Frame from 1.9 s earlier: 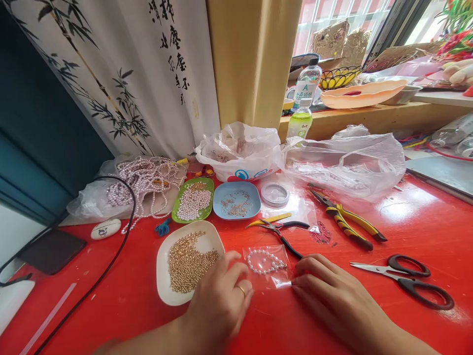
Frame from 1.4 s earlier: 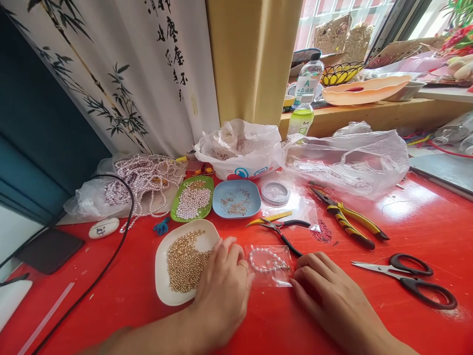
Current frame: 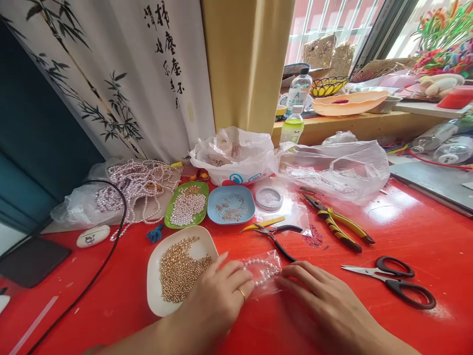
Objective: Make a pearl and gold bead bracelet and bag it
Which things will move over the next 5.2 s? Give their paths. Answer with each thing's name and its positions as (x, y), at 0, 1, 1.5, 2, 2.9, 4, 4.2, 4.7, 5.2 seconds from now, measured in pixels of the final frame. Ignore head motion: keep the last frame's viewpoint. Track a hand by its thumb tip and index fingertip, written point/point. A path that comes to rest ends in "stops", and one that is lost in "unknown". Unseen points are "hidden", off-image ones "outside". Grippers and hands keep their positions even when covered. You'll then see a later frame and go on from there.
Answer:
thin beading wire: hidden hidden (261, 190) (258, 170) (289, 168) (206, 246) (207, 252) (214, 244) (220, 231)
left hand: (238, 291)/(260, 285) (225, 267)/(242, 270) unknown
right hand: (292, 292)/(273, 286) (283, 203)/(284, 213) (263, 183)/(260, 187) (269, 168)/(263, 164) (285, 170)/(283, 176) (209, 244)/(210, 254) (209, 252)/(209, 261) (216, 248)/(215, 256) (219, 230)/(222, 240)

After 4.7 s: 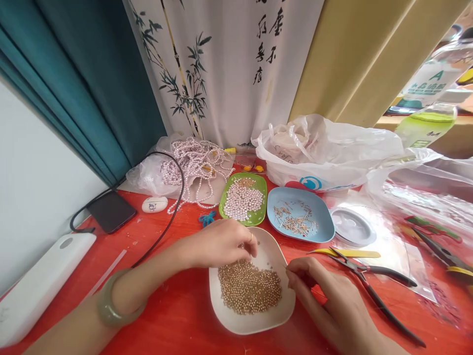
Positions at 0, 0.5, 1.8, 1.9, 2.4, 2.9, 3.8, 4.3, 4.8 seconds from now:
thin beading wire: (287, 267) (298, 254) (298, 267) (297, 266) (296, 268) (295, 267) (292, 262) stops
small gold bead: hidden hidden (287, 250) (286, 249) (286, 249) (285, 250) (287, 251) (288, 254) (289, 260)
left hand: (248, 254)/(259, 261) (265, 252)/(271, 258) (289, 248)/(285, 249) (289, 247)/(285, 249) (290, 247)/(286, 252) (291, 250)/(285, 252) (291, 249)/(284, 248) (290, 254)/(284, 250) (293, 261)/(286, 258)
right hand: (292, 275)/(289, 284) (298, 252)/(299, 266) (301, 268)/(310, 286) (301, 270)/(310, 287) (300, 270)/(308, 289) (296, 269)/(303, 288) (296, 267)/(297, 284) (295, 266)/(294, 281) (296, 264)/(295, 280)

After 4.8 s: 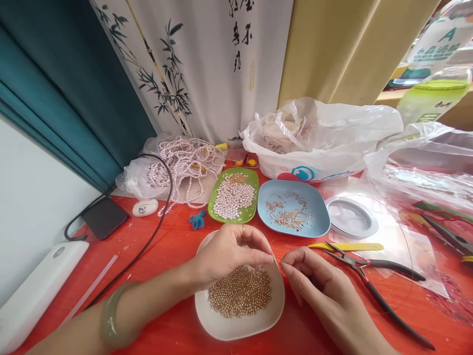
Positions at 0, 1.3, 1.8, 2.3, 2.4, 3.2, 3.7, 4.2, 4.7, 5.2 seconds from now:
left hand: (277, 260)/(271, 257) (258, 263)/(264, 263) (267, 249)/(266, 251) (272, 251)/(270, 251) (273, 252)/(271, 252) (275, 255)/(271, 252) (268, 256)/(268, 252) (253, 264)/(253, 271) (272, 255)/(273, 257) (274, 258)/(273, 257)
right hand: (282, 263)/(282, 279) (281, 259)/(283, 276) (280, 264)/(284, 283) (281, 266)/(286, 287) (280, 266)/(286, 287) (280, 265)/(285, 286) (281, 263)/(287, 284) (282, 263)/(285, 283) (278, 271)/(284, 290) (277, 268)/(283, 286)

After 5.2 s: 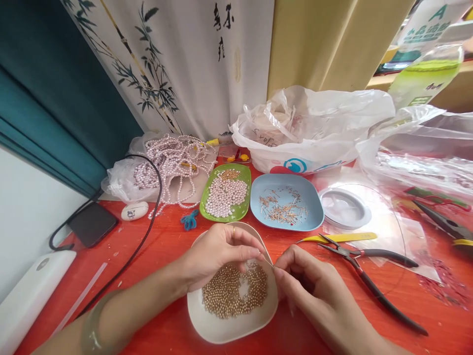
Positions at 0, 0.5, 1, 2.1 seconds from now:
left hand: (266, 255)/(266, 254) (265, 254)/(266, 253) (261, 249)/(261, 240) (229, 272)/(244, 209)

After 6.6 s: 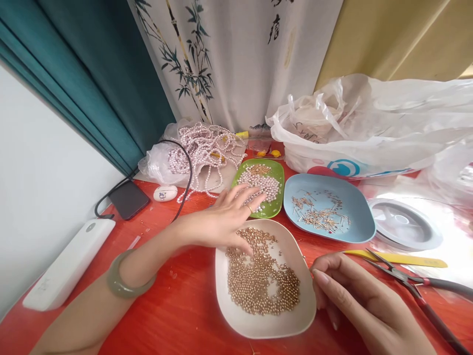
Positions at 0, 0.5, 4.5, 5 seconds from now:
left hand: (260, 260)/(267, 197) (263, 250)/(268, 195) (246, 303)/(288, 227) (255, 229)/(279, 205)

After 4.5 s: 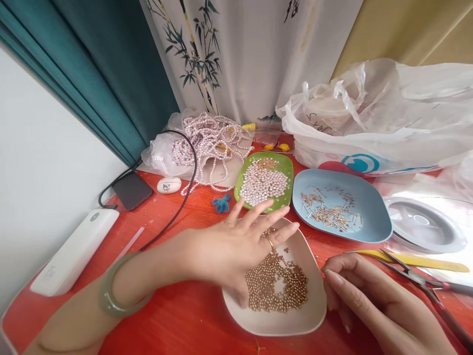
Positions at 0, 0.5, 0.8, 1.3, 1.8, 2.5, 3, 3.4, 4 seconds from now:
left hand: (252, 299)/(298, 224) (264, 225)/(291, 201) (249, 249)/(268, 264) outside/(281, 314) outside/(294, 305) outside/(300, 282) (282, 342)/(302, 277) (284, 354)/(306, 284) (285, 316)/(309, 286)

